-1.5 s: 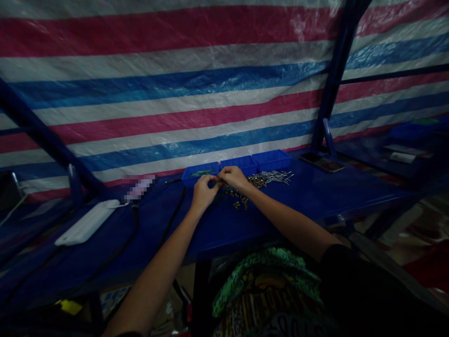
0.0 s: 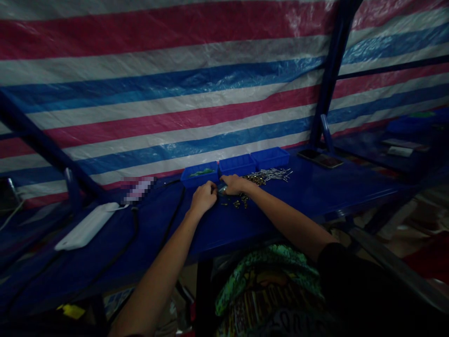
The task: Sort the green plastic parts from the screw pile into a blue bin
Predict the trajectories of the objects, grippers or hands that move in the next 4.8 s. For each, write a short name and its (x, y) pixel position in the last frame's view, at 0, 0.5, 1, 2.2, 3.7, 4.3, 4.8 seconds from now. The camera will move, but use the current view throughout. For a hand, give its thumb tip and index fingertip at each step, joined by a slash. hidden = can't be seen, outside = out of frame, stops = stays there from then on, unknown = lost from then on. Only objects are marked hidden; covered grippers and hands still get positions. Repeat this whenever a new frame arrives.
green plastic part: (222, 189) (217, 175) (203, 157) hidden hidden hidden hidden
pile of metal screws: (256, 182) (256, 182) (256, 182) (253, 187) (250, 191) stops
left hand: (216, 191)/(217, 188) (214, 179)/(214, 172) (198, 163)/(198, 158) (246, 174)/(245, 175) (235, 173)/(237, 171) (234, 174)/(236, 170) (226, 183)/(231, 181)
right hand: (224, 194)/(221, 183) (223, 175)/(218, 175) (224, 160)/(222, 156) (254, 177)/(256, 167) (257, 171)/(258, 171) (253, 170)/(253, 162) (253, 170)/(253, 162)

